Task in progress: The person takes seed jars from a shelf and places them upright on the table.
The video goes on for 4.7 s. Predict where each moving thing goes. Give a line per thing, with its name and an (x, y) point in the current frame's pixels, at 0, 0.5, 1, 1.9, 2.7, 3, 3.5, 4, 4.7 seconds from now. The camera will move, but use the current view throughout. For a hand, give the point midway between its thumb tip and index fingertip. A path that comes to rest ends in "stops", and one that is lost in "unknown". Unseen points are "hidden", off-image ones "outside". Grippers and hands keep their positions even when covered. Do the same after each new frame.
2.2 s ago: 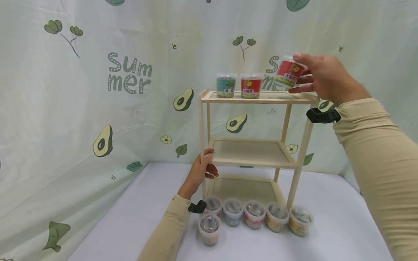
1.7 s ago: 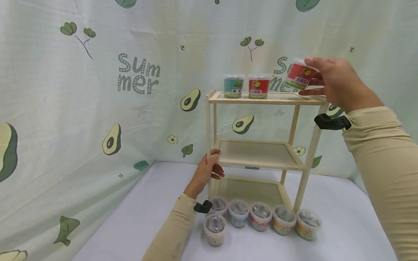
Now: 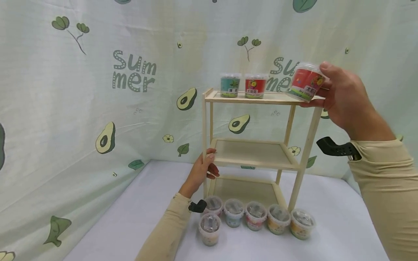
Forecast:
red-label seed jar: (300, 87) (300, 100) (285, 130) (268, 175) (250, 197) (242, 203) (238, 214) (240, 222) (238, 227)

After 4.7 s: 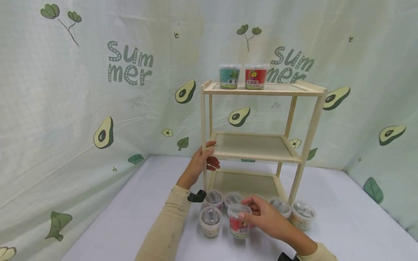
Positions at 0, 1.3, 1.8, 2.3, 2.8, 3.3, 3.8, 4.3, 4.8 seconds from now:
right hand: (243, 212) (239, 220) (238, 222) (237, 223) (238, 223) (250, 211) (261, 202) (267, 198) (268, 197)

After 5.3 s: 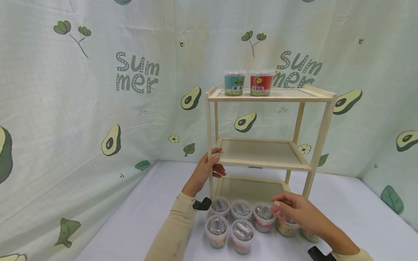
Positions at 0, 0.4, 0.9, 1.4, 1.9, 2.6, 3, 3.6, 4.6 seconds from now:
right hand: (276, 204) (268, 195) (264, 185) (263, 177) (269, 146) (280, 91) (286, 76) (285, 71) (272, 69)

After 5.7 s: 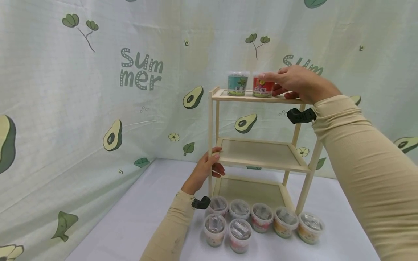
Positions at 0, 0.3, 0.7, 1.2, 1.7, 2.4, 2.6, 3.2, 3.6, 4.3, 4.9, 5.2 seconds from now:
red-label seed jar: (263, 84) (266, 83) (269, 78) (272, 76) (280, 75) (288, 90) (288, 105) (281, 124) (280, 136) (281, 163) (280, 177) (279, 179)
right hand: (266, 78) (269, 77) (271, 74) (275, 71) (283, 68) (295, 83) (293, 97) (288, 116) (286, 130) (288, 157) (286, 173) (286, 174)

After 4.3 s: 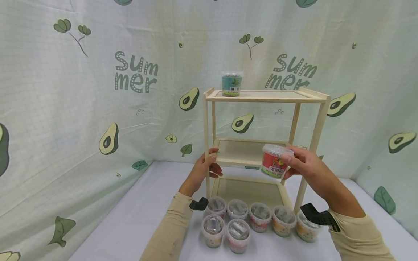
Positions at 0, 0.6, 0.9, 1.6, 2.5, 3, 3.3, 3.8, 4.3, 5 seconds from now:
red-label seed jar: (276, 162) (275, 176) (275, 178) (273, 191) (271, 221) (270, 234) (271, 238) (269, 241) (267, 241) (265, 239)
right hand: (283, 156) (282, 172) (281, 173) (279, 185) (273, 213) (276, 230) (276, 235) (273, 238) stops

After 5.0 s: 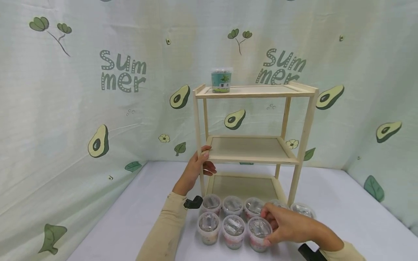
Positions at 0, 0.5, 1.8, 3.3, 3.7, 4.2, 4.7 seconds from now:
right hand: (267, 233) (263, 233) (263, 233) (272, 213) (274, 208) (279, 201) (282, 194)

